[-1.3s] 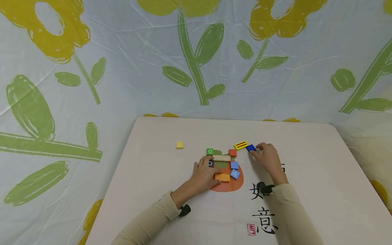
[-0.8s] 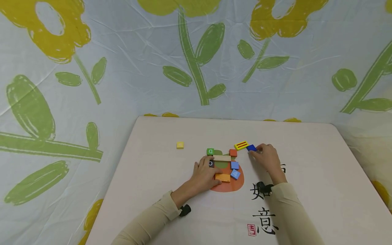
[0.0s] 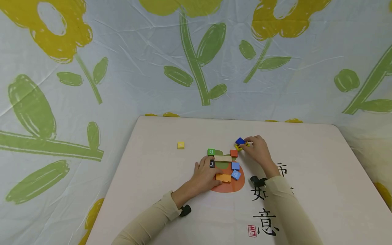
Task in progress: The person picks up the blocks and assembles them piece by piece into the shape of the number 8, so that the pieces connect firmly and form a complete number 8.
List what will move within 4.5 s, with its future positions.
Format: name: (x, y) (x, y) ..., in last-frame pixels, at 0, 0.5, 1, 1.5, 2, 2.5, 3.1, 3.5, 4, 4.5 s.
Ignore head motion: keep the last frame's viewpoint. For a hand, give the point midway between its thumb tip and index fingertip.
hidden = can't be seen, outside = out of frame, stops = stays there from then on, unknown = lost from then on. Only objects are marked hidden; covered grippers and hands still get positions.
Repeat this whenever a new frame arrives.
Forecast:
dark blue square block: (240, 142) (231, 143) (233, 146) stops
pale yellow square block: (181, 145) (181, 145) (181, 145) (181, 145) (181, 145) (180, 145) (180, 145) (180, 145) (193, 140) (209, 143)
left hand: (224, 179) (224, 179) (224, 179) (223, 180) (223, 180) (195, 150) (181, 149) (181, 150) (193, 141) (210, 143)
right hand: (244, 144) (235, 144) stops

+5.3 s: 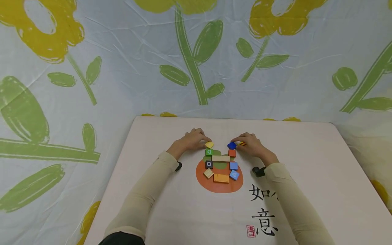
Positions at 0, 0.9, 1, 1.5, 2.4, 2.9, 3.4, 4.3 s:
yellow rectangular block with red stripes: (240, 144) (244, 144) (245, 144) (245, 145) (233, 138) (221, 140) (220, 141) hidden
right hand: (236, 145) (248, 141) (248, 142) (248, 144) (235, 139) (223, 141) (222, 142) unknown

